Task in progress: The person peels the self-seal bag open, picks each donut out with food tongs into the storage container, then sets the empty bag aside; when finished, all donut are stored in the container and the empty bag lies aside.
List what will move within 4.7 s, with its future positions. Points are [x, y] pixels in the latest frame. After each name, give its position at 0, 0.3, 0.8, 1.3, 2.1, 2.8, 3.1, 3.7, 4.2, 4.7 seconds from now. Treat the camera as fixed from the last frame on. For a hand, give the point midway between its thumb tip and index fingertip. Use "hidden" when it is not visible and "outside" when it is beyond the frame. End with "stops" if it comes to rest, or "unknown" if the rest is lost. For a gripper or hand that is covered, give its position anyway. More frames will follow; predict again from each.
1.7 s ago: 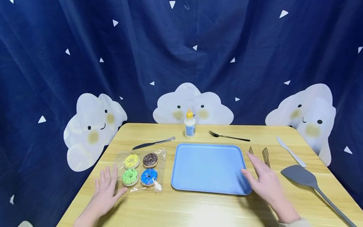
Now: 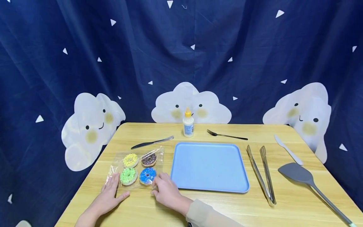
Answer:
right hand: [151, 191] [154, 189] [162, 180] [164, 182] [163, 175] [167, 177] [161, 171] [167, 169] [166, 167] [162, 163]

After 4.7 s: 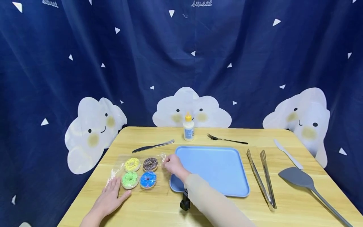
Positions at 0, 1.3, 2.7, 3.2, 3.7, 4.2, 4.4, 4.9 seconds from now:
metal food tongs: [261, 179] [261, 179] [261, 179] [261, 179] [262, 179] [266, 173] [265, 170] [253, 165]
left hand: [122, 186] [124, 181] [152, 174] [154, 173] [150, 171] [149, 170] stops
right hand: [163, 166] [176, 160] [256, 165] [271, 175] [264, 177] [270, 176] [267, 172] [255, 168]

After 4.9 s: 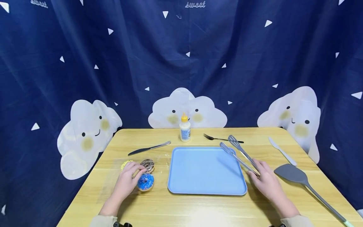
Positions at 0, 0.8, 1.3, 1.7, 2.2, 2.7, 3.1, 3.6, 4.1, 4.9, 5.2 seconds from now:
metal food tongs: [249, 163] [216, 164] [194, 172] [183, 176] [176, 180] [175, 180] [179, 179] [193, 176] [211, 170] [246, 169] [252, 171]
blue frosted donut: [146, 182] [146, 182] [146, 182] [146, 182] [146, 182] [144, 184] [149, 182] [160, 176] [178, 165] [214, 156] [220, 157]
right hand: [251, 166] [218, 167] [196, 173] [185, 177] [180, 180] [178, 181] [184, 180] [196, 176] [215, 172] [251, 173] [257, 175]

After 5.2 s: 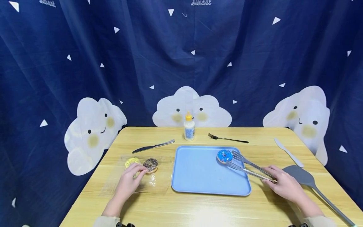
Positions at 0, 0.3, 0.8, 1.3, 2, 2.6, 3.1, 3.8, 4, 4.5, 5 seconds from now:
clear plastic self-seal bag: [139, 175] [139, 174] [139, 175] [138, 175] [139, 175] [138, 175] [137, 175] [134, 177] [134, 177] [132, 178] [129, 180]
metal food tongs: [256, 172] [257, 172] [262, 170] [239, 167] [202, 170] [185, 173] [177, 173] [171, 172] [171, 172] [171, 173] [166, 172]
chocolate sprinkled donut: [150, 165] [150, 165] [150, 165] [150, 165] [150, 165] [150, 165] [150, 165] [145, 164] [145, 164] [144, 164] [140, 164]
right hand: [262, 176] [263, 176] [266, 174] [242, 170] [205, 172] [187, 174] [180, 174] [173, 174] [172, 174] [174, 175] [169, 175]

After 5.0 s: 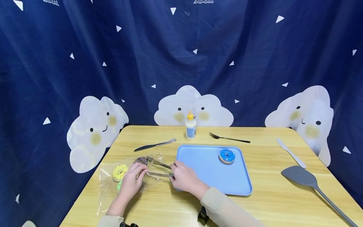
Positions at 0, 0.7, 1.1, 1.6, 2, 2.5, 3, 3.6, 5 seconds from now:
metal food tongs: [167, 171] [170, 171] [174, 173] [189, 172] [204, 171] [230, 175] [253, 186] [257, 189] [193, 172]
chocolate sprinkled donut: [141, 163] [145, 162] [148, 164] [162, 161] [174, 158] [198, 159] [219, 167] [221, 174] [221, 174]
left hand: [147, 171] [142, 172] [141, 172] [141, 171] [141, 171] [141, 170] [141, 169] [140, 170] [138, 173]
right hand: [170, 174] [172, 174] [177, 176] [193, 175] [207, 176] [234, 180] [260, 193] [264, 196] [194, 174]

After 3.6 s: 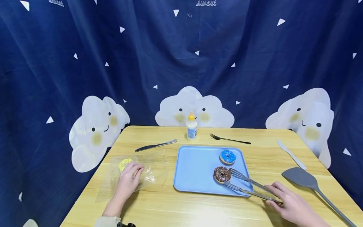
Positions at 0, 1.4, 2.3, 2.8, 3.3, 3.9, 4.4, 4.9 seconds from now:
metal food tongs: [258, 190] [194, 172] [169, 172] [160, 172] [156, 171] [158, 171] [166, 171] [179, 173]
yellow sprinkled donut: [126, 165] [126, 165] [126, 165] [126, 165] [126, 165] [129, 164] [137, 164] [150, 166]
right hand: [265, 196] [195, 174] [166, 173] [158, 173] [154, 172] [156, 172] [164, 172] [179, 176]

